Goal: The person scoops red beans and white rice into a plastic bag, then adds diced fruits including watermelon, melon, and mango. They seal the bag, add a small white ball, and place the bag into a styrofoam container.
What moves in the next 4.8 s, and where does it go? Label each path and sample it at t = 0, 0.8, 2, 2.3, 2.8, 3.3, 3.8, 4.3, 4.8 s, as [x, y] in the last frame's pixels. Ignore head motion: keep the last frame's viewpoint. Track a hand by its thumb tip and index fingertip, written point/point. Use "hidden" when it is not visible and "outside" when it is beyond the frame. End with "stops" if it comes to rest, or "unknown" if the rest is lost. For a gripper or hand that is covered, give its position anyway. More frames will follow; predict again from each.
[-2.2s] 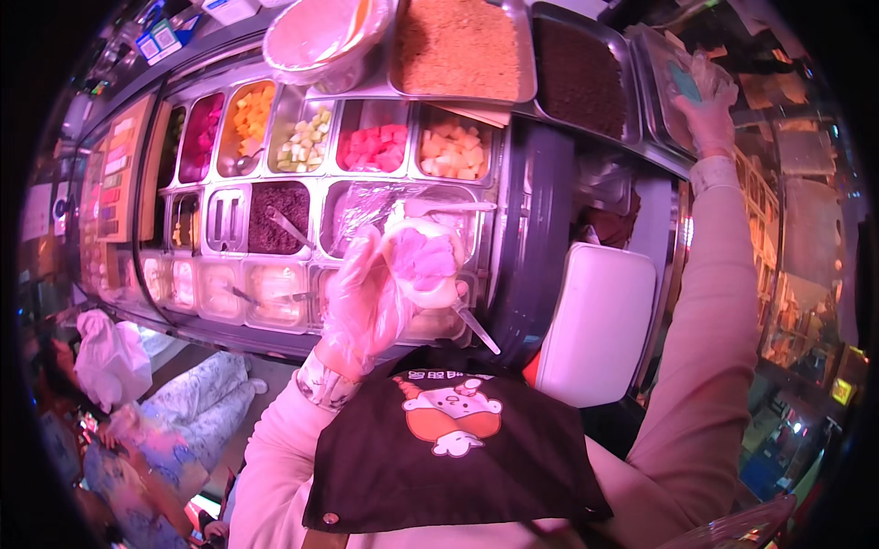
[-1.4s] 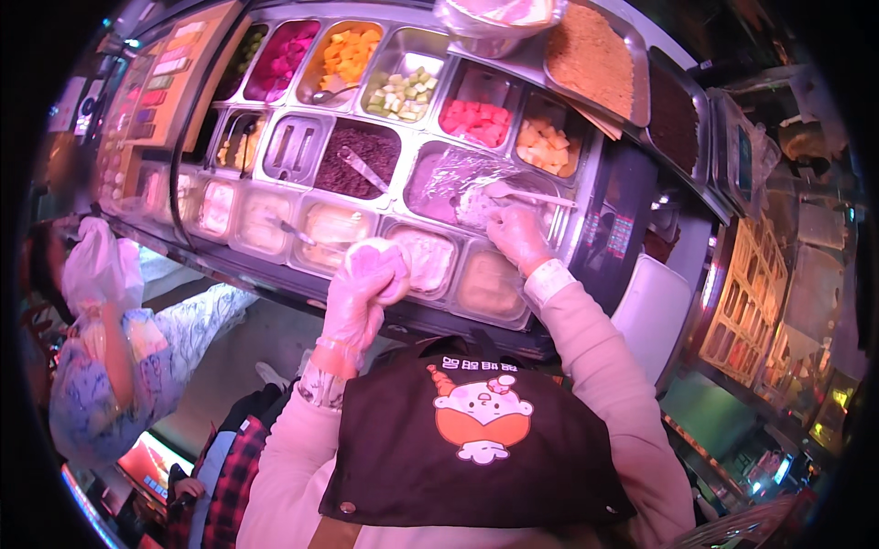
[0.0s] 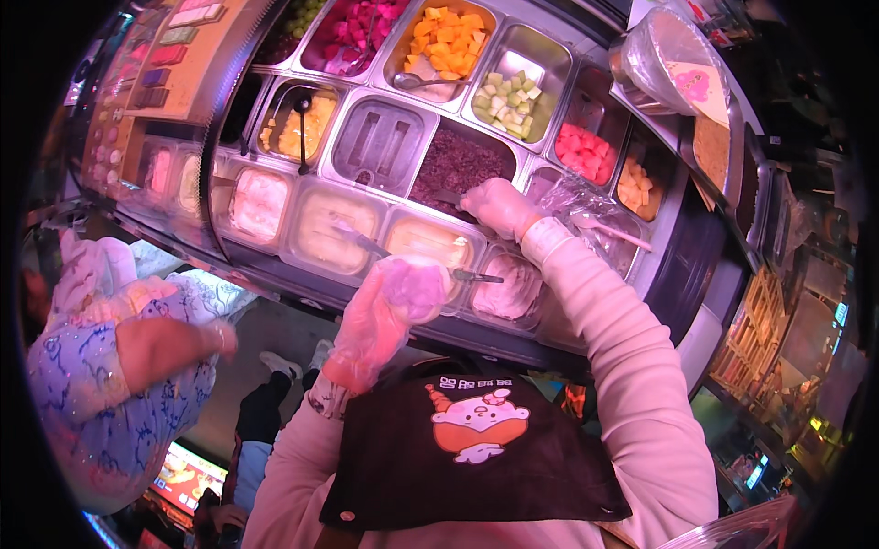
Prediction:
round white dough wrapper with filling: [413, 288] [410, 233] [500, 265] [509, 285] [471, 259] [460, 249] [384, 263] [401, 255] [432, 220]
metal spatula with dark rice residue: [450, 198] [501, 189] [569, 268] [554, 270] [566, 294] [554, 297] [504, 192] [486, 185] [497, 229]
left hand: [374, 264]/[411, 255] [352, 221]/[405, 199] [487, 255]/[507, 227] [515, 266]/[525, 247] [468, 235]/[473, 229] [429, 222]/[456, 220] [401, 273]/[374, 234] [358, 257]/[379, 224] [394, 216]/[410, 188]
right hand: [462, 207]/[467, 212] [517, 201]/[518, 216] [596, 310]/[598, 285] [598, 304]/[592, 284] [595, 323]/[591, 299] [579, 313]/[577, 335] [530, 218]/[529, 216] [497, 193]/[503, 198] [537, 270]/[533, 240]

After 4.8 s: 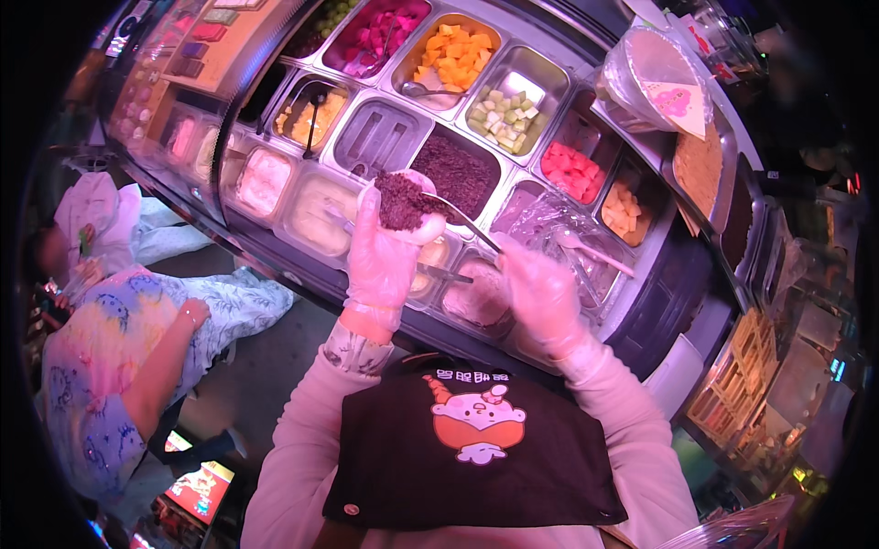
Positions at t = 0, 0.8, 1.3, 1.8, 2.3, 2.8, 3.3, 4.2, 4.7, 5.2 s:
round white dough wrapper with filling: [407, 206] [361, 242] [339, 240] [360, 199] [395, 191] [278, 235] [263, 293] [251, 268] [281, 292] [291, 295]
metal spatula with dark rice residue: [463, 220] [465, 200] [459, 206] [454, 205] [431, 218] [459, 194] [448, 196] [426, 200] stops
metal spatula with white cream residue: [339, 220] [339, 220] [339, 220] [339, 220] [339, 220] [339, 220] [339, 220] [354, 212] [352, 203] [339, 219]
left hand: [372, 197]/[392, 176] [370, 246]/[355, 221] [318, 233]/[337, 208] [346, 177]/[363, 170] [416, 195]/[407, 167] [285, 226]/[285, 213] [265, 280]/[270, 272] [222, 252]/[250, 241] [246, 279]/[274, 265] [253, 286]/[281, 268]
right hand: [501, 268]/[499, 236] [499, 233]/[496, 211] [477, 220]/[484, 227] [486, 234]/[472, 230] [463, 283]/[462, 260] [485, 192]/[500, 190] [378, 197]/[390, 191] [380, 222]/[388, 224] [367, 216]/[378, 221] [346, 231]/[362, 234]

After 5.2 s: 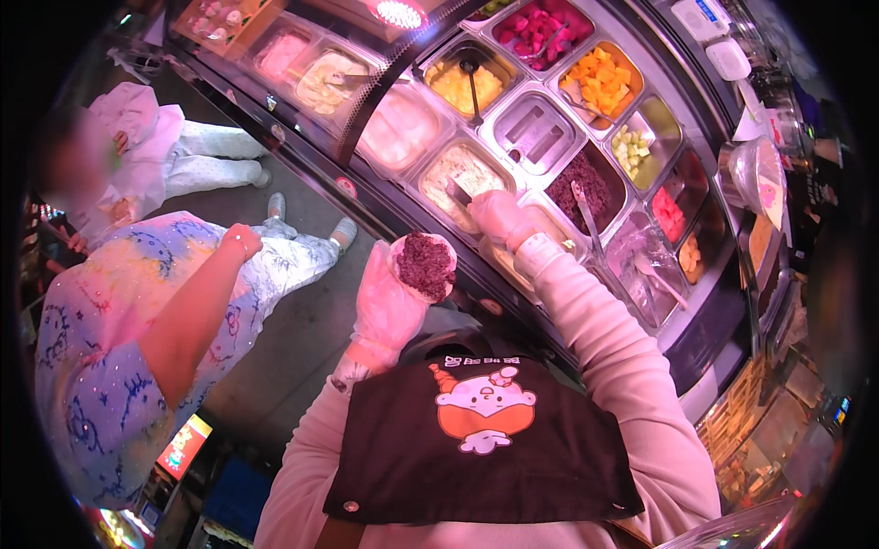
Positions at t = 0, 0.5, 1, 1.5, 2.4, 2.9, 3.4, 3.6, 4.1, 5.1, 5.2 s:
round white dough wrapper with filling: [423, 266] [436, 209] [447, 202] [454, 218] [446, 227] [447, 221] [447, 217] [442, 222] [417, 226] [390, 223] [392, 219]
metal spatula with white cream residue: [460, 195] [479, 198] [488, 219] [502, 249] [508, 235] [520, 241] [506, 267] [503, 276] [470, 298] [477, 187] [474, 187]
left hand: [373, 246]/[416, 234] [372, 192]/[431, 172] [431, 187]/[449, 164] [391, 178]/[450, 164] [421, 191]/[450, 182] [459, 205]/[442, 187] [416, 182]/[441, 178] [409, 185]/[433, 186] [446, 231]/[424, 196] [396, 235]/[380, 194] [386, 221]/[388, 186]
right hand: [463, 208]/[475, 215] [498, 238]/[495, 211] [509, 277]/[489, 233] [543, 261]/[520, 236] [541, 263]/[554, 272] [538, 259]/[539, 269] [523, 272]/[534, 291] [525, 296]/[532, 303] [483, 304]/[485, 310] [487, 205]/[490, 211] [479, 208]/[487, 213]

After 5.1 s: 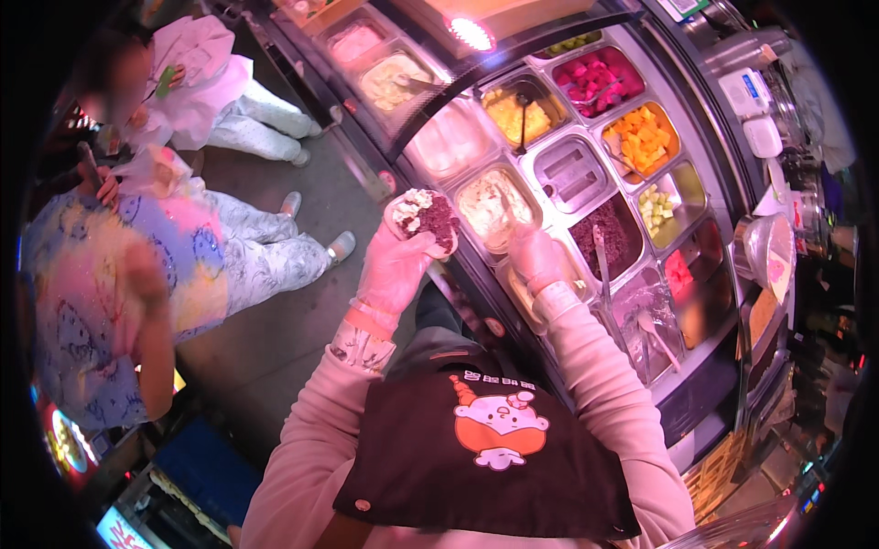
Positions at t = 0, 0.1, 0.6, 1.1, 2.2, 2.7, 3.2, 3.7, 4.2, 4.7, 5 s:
round white dough wrapper with filling: [423, 222] [427, 219] [442, 201] [448, 196] [427, 248] [452, 219] [422, 209] [464, 230] [470, 224] [478, 225] [466, 219]
metal spatula with white cream residue: [508, 211] [504, 211] [522, 226] [498, 244] hidden hidden [488, 230] [524, 237] [572, 218] [503, 248] [493, 266]
left hand: [427, 234]/[420, 194] [421, 218]/[430, 189] [397, 173]/[445, 166] [486, 201]/[454, 167] [432, 249]/[428, 220] [388, 184]/[446, 173] [355, 193]/[395, 181] [415, 187]/[474, 187] [404, 188]/[467, 177] [394, 190]/[484, 177] [386, 188]/[461, 177]
right hand: [512, 232]/[514, 239] [505, 233]/[510, 239] [524, 261]/[530, 271] [508, 283]/[503, 281] [553, 259]/[548, 251] [490, 243]/[488, 242] [498, 237]/[496, 245] [546, 283]/[544, 249] [593, 286]/[595, 251] [544, 303]/[534, 262] [542, 313]/[524, 279]

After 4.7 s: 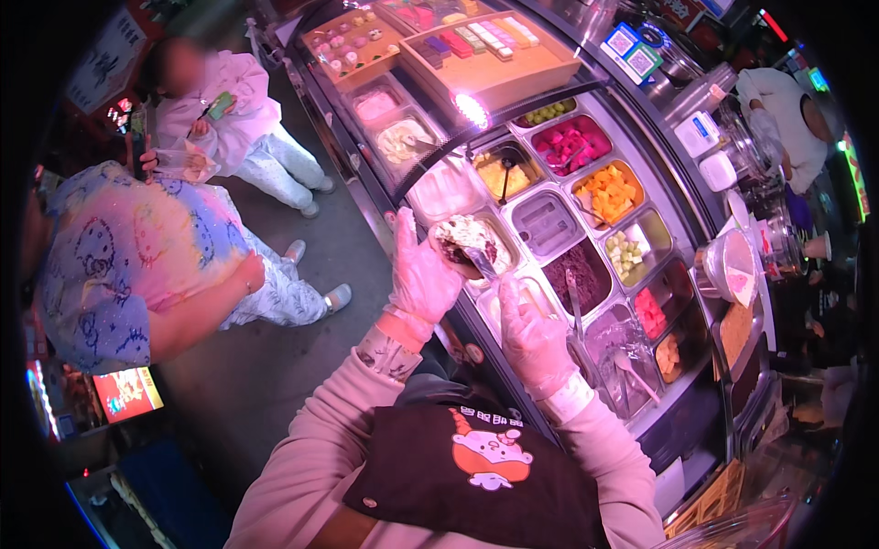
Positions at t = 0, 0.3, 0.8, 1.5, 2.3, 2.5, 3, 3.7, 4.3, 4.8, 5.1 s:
round white dough wrapper with filling: [463, 246] [454, 244] [419, 253] [440, 237] [455, 240] [462, 251] [477, 279] [457, 245] [457, 227] [421, 220] [452, 241]
metal spatula with white cream residue: [482, 264] [474, 278] [500, 248] [499, 270] [534, 302] [527, 311] [537, 333] [506, 318] [502, 271] [508, 269] [484, 267]
left hand: [400, 209]/[470, 209] [394, 212]/[452, 212] [365, 224]/[418, 222] [397, 211]/[440, 210] [465, 250]/[455, 212] [470, 268]/[464, 222] [478, 292]/[480, 246] [483, 265]/[456, 221] [475, 237]/[461, 204] [448, 227]/[425, 200] [450, 235]/[458, 215]
right hand: [517, 315]/[507, 273] [516, 324]/[498, 287] [512, 266]/[517, 266] [511, 306]/[518, 323] [538, 345]/[530, 346] [536, 352]/[527, 353] [563, 360]/[537, 362] [530, 354]/[519, 384] [511, 312]/[511, 334] [507, 311]/[507, 330] [482, 288]/[482, 297]

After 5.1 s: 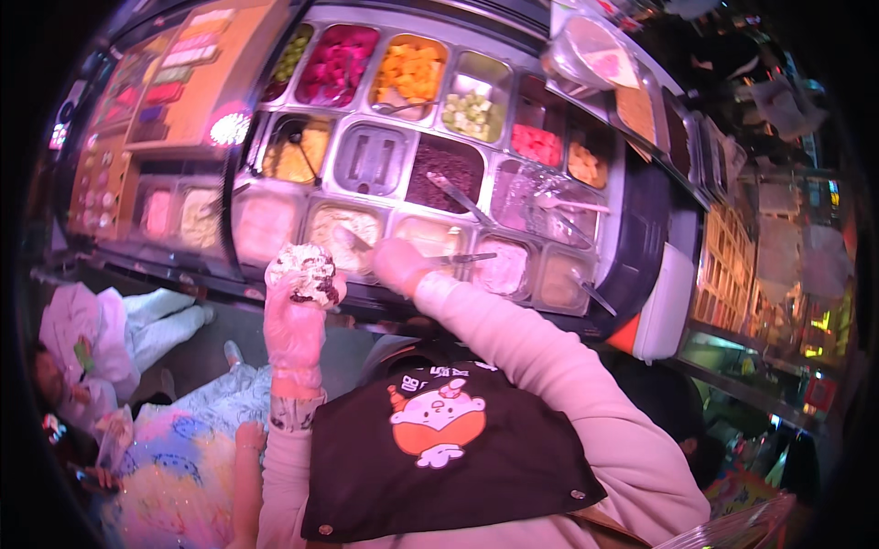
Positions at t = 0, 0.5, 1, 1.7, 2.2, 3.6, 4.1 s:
round white dough wrapper with filling: [305, 277] [407, 245] [509, 190] [484, 177] [494, 175] [448, 181] [383, 174]
orange cantaloupe cube: hidden hidden hidden hidden [490, 171] [435, 176] [372, 171]
red watermelon cube: hidden hidden hidden hidden hidden [461, 182] [397, 177]
left hand: [297, 278]/[288, 248] [421, 256]/[394, 217] [514, 190]/[497, 166] [490, 168]/[477, 154] [484, 159]/[486, 152] [444, 175]/[439, 157] [396, 176]/[378, 152]
right hand: [372, 260]/[379, 265] [575, 178]/[575, 178] [574, 169]/[574, 168] [532, 144]/[527, 132] [527, 149]/[519, 144] [476, 125]/[473, 122] [465, 103]/[465, 93]

